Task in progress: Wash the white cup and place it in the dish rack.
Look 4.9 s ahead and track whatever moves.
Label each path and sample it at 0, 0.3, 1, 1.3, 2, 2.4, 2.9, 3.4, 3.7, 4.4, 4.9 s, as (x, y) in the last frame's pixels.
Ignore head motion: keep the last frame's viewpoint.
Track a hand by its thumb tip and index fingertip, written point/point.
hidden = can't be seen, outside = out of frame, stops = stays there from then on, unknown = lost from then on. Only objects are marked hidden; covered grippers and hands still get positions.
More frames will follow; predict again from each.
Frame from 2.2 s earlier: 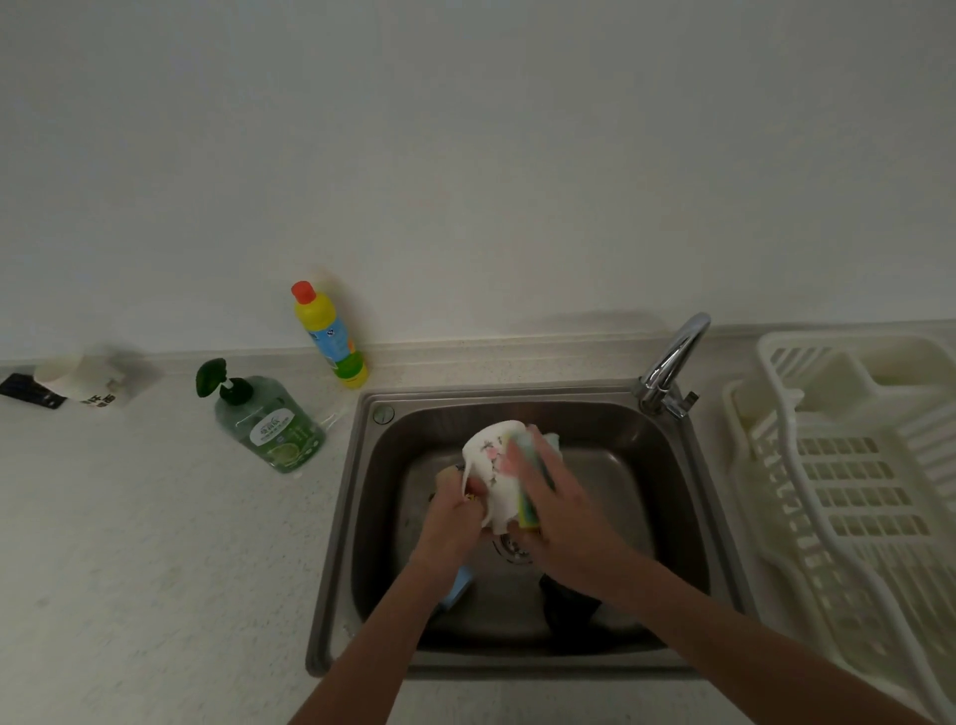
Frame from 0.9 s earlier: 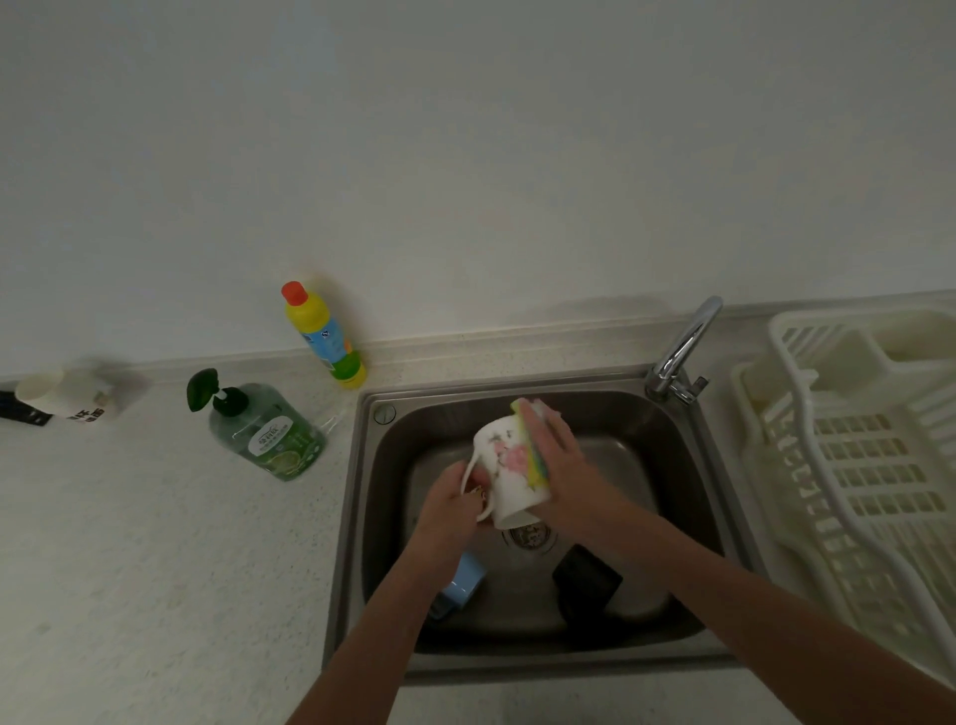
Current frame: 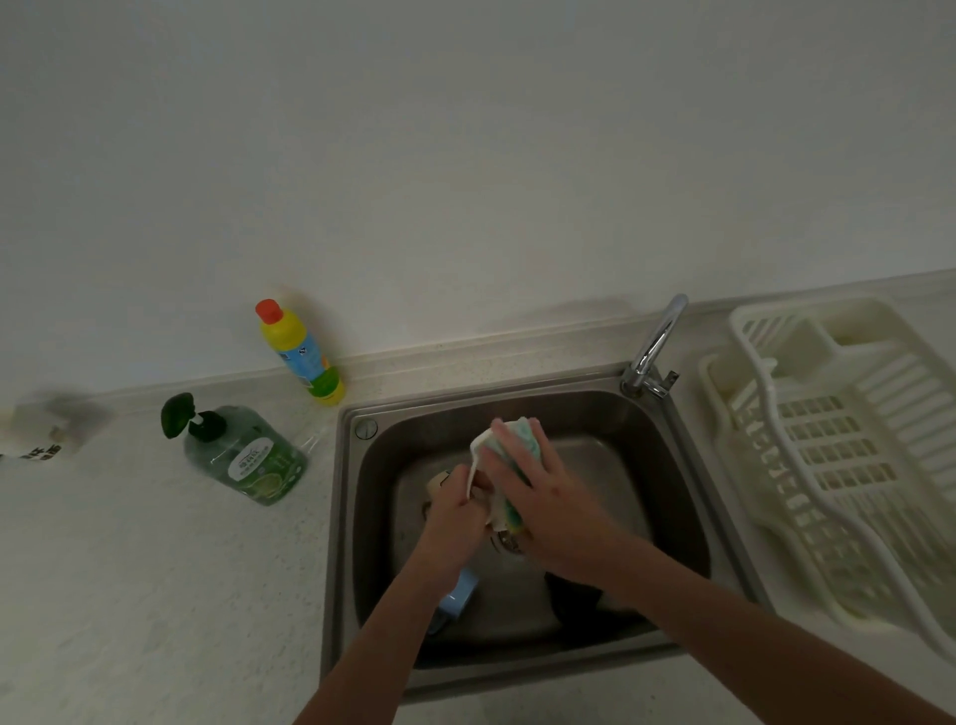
white mug with pink flowers: (487, 466) (488, 457) (502, 473) (487, 474) (495, 466) (511, 478) (520, 477) (509, 493) (489, 481) (508, 507) (509, 500)
yellow and green sponge: (517, 466) (539, 465) (532, 449) (516, 474) (529, 472) (551, 479) (556, 456) (524, 467) (529, 489) (524, 470) (523, 464)
left hand: (481, 500)/(501, 480) (464, 495)/(477, 477) (471, 511)/(489, 486) (472, 492)/(488, 481) (491, 492)/(503, 482) (485, 504)/(500, 481) (486, 510)/(501, 485) (494, 503)/(508, 484) (468, 508)/(477, 485) (490, 510)/(505, 488) (491, 496)/(504, 488)
right hand: (506, 520)/(485, 442) (507, 515)/(519, 428) (505, 505)/(519, 410) (501, 528)/(487, 444) (507, 529)/(497, 444) (528, 527)/(537, 435) (520, 512)/(543, 420) (507, 536)/(492, 441) (503, 530)/(499, 446) (504, 535)/(489, 446) (503, 528)/(491, 440)

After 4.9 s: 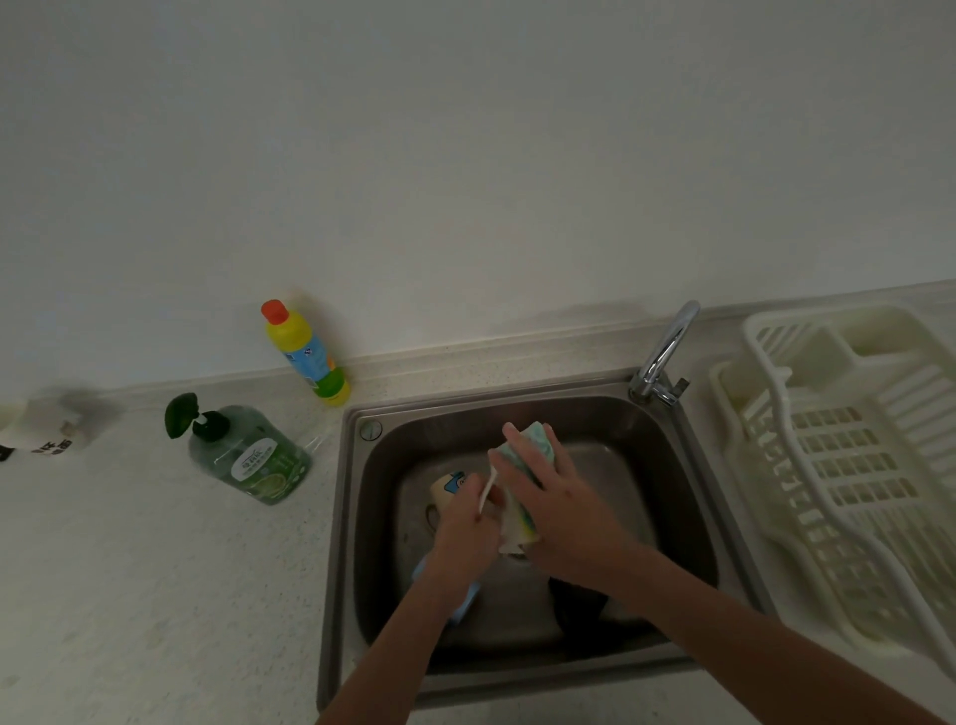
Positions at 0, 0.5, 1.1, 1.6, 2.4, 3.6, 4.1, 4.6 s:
white mug with pink flowers: (511, 508) (501, 485) (494, 504) (511, 493) (532, 511) (520, 481) (553, 505) (560, 504)
yellow and green sponge: (526, 472) (534, 490) (527, 507) (545, 500) (553, 478) (564, 496) (576, 482) (591, 465)
left hand: (492, 504)/(506, 496) (485, 508)/(501, 496) (481, 520)/(495, 500) (483, 518)/(494, 499) (517, 520)/(529, 505) (468, 491)/(491, 471) (495, 477)/(504, 462) (528, 511)/(523, 479)
right hand: (504, 536)/(494, 447) (521, 535)/(509, 456) (497, 556)/(499, 471) (521, 547)/(527, 451) (541, 548)/(520, 454) (523, 473)/(520, 458) (578, 472)/(535, 461) (576, 563)/(548, 445)

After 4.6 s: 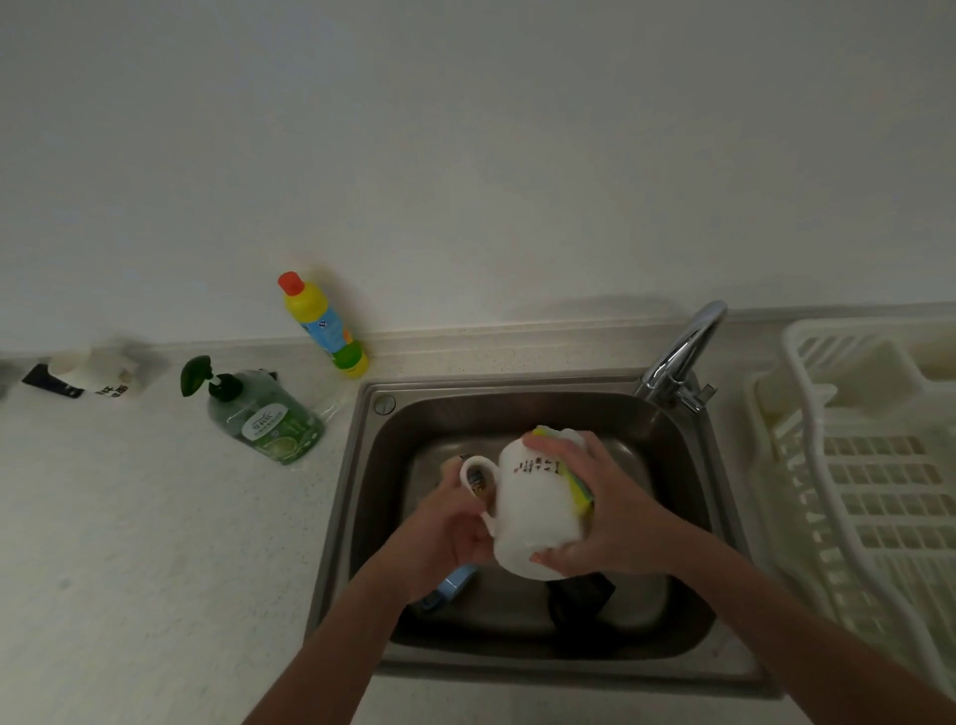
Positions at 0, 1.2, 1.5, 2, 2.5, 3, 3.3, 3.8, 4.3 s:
white mug with pink flowers: (535, 505) (484, 477) (500, 485) (503, 494) (507, 493) (508, 488) (529, 510) (504, 493) (484, 472)
yellow and green sponge: (569, 469) (523, 488) (528, 461) (539, 469) (557, 485) (559, 487) (547, 466) (546, 476) (533, 478)
left hand: (501, 507)/(506, 473) (461, 493)/(463, 469) (477, 498)/(479, 472) (471, 503)/(474, 480) (476, 509)/(479, 483) (482, 504)/(478, 485) (507, 527)/(502, 491) (478, 517)/(477, 479) (468, 493)/(464, 470)
right hand: (538, 568)/(527, 443) (493, 516)/(498, 450) (494, 492)/(493, 432) (504, 508)/(501, 452) (522, 510)/(512, 461) (533, 518)/(520, 465) (529, 495)/(513, 437) (532, 502)/(522, 445) (515, 502)/(505, 443)

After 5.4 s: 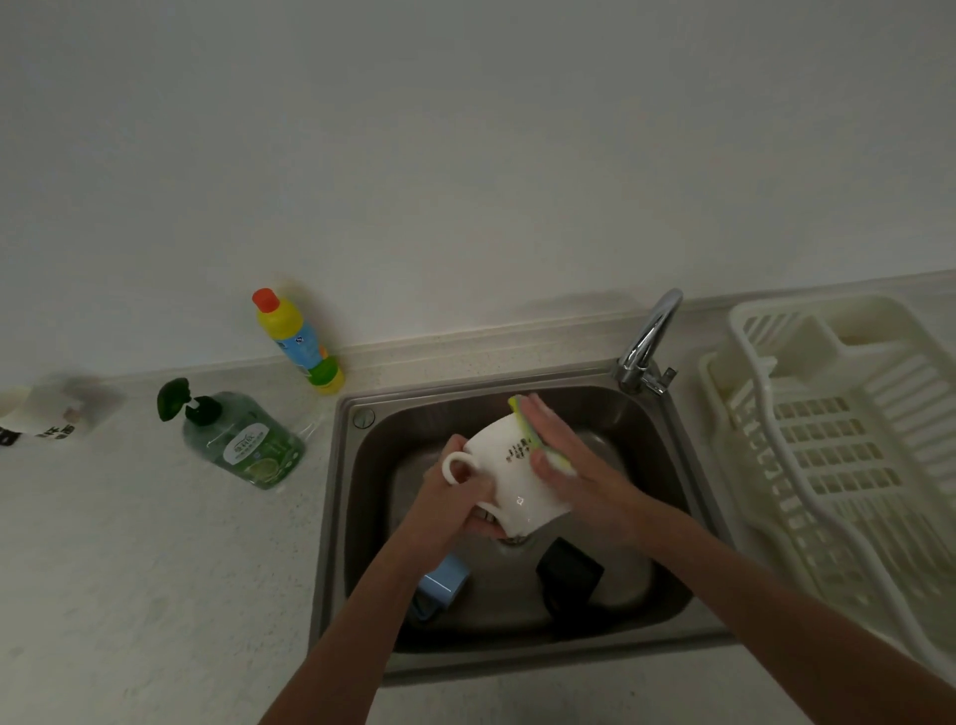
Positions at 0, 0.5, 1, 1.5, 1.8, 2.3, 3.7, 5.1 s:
white mug with pink flowers: (515, 475) (502, 469) (489, 465) (487, 470) (494, 453) (493, 458) (492, 459) (533, 463)
yellow and green sponge: (539, 437) (540, 451) (537, 478) (526, 478) (567, 464) (543, 445) (548, 448) (590, 451)
left hand: (494, 489)/(487, 465) (485, 488)/(479, 465) (480, 486)/(470, 463) (494, 492)/(483, 467) (474, 481)/(465, 453) (480, 477)/(471, 456) (480, 483)/(471, 456) (495, 464)/(516, 473)
right hand: (522, 469)/(511, 408) (523, 484)/(512, 419) (518, 529)/(498, 461) (518, 522)/(497, 459) (540, 463)/(523, 424) (528, 475)/(512, 424) (534, 479)/(513, 425) (541, 458)/(530, 418)

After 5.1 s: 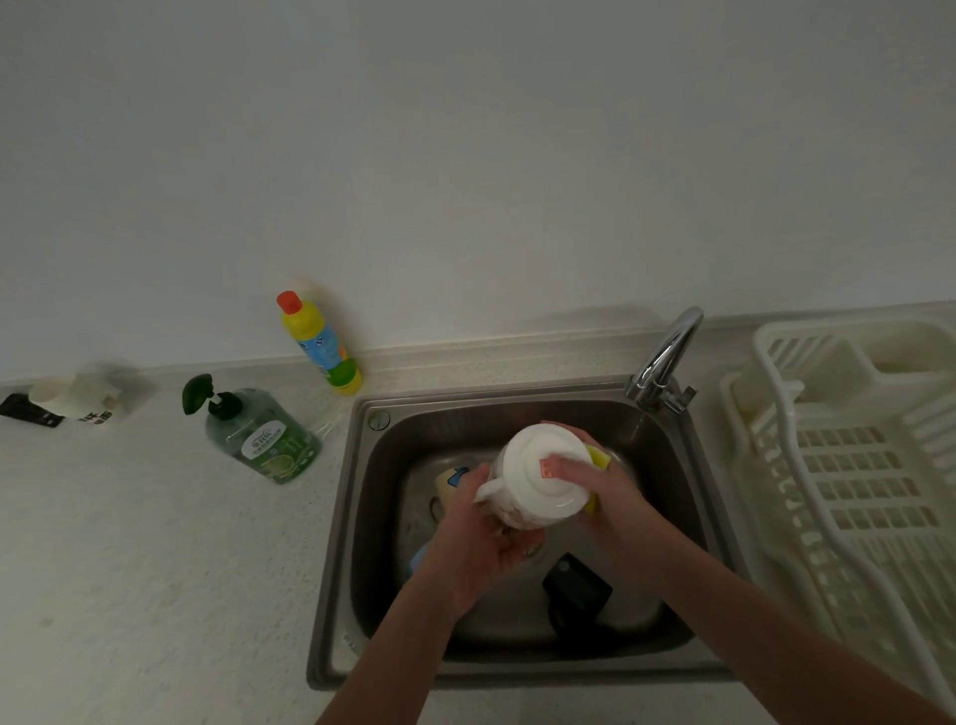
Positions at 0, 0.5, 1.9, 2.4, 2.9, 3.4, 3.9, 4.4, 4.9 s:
white mug with pink flowers: (538, 477) (541, 492) (523, 506) (505, 495) (517, 474) (510, 474) (505, 466) (504, 471) (509, 477)
yellow and green sponge: (596, 469) (596, 489) (557, 468) (532, 466) (552, 446) (536, 442) (536, 438) (509, 434) (500, 423)
left hand: (500, 475)/(522, 485) (494, 518)/(509, 512) (499, 533)/(511, 522) (480, 517)/(497, 518) (491, 493)/(482, 484) (480, 483)/(498, 437) (476, 480)/(487, 434) (477, 477)/(487, 432) (478, 474)/(495, 431)
right hand: (544, 473)/(537, 432) (551, 461)/(541, 457) (532, 476)/(536, 433) (514, 504)/(507, 434) (509, 494)/(524, 417) (499, 488)/(508, 407) (519, 468)/(513, 406) (498, 469)/(487, 413) (488, 455)/(475, 401)

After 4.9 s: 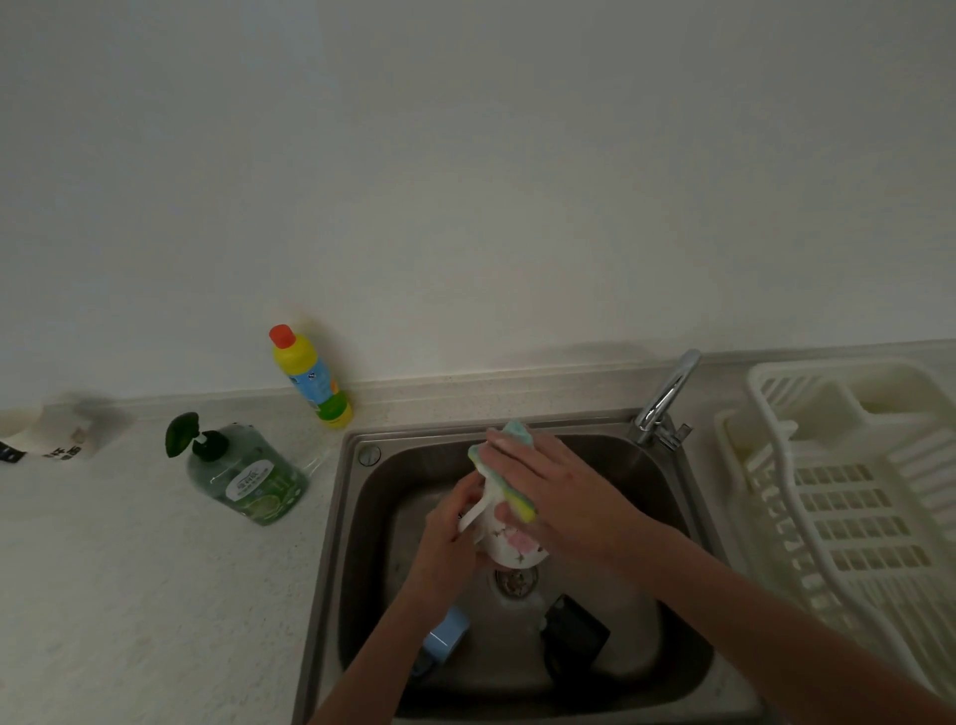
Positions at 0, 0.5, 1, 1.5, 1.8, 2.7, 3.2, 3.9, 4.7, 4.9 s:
white mug with pink flowers: (512, 523) (507, 518) (502, 505) (500, 520) (524, 533) (557, 549) (533, 536) (539, 573) (511, 551) (528, 587)
yellow and green sponge: (505, 469) (509, 466) (530, 462) (531, 488) (537, 477) (571, 490) (569, 491) (511, 504) (543, 510) (507, 520)
left hand: (480, 519)/(498, 475) (475, 516)/(493, 470) (466, 520)/(479, 471) (468, 529)/(485, 484) (476, 538)/(501, 491) (510, 541)/(529, 497) (490, 545)/(511, 497) (504, 547)/(519, 509) (474, 558)/(485, 516) (500, 562)/(509, 521)
right hand: (494, 503)/(479, 445) (498, 490)/(486, 435) (520, 480)/(514, 433) (521, 509)/(510, 455) (529, 494)/(520, 448) (562, 508)/(546, 457) (565, 511)/(546, 461) (508, 535)/(488, 484) (534, 523)/(520, 480) (503, 562)/(488, 504)

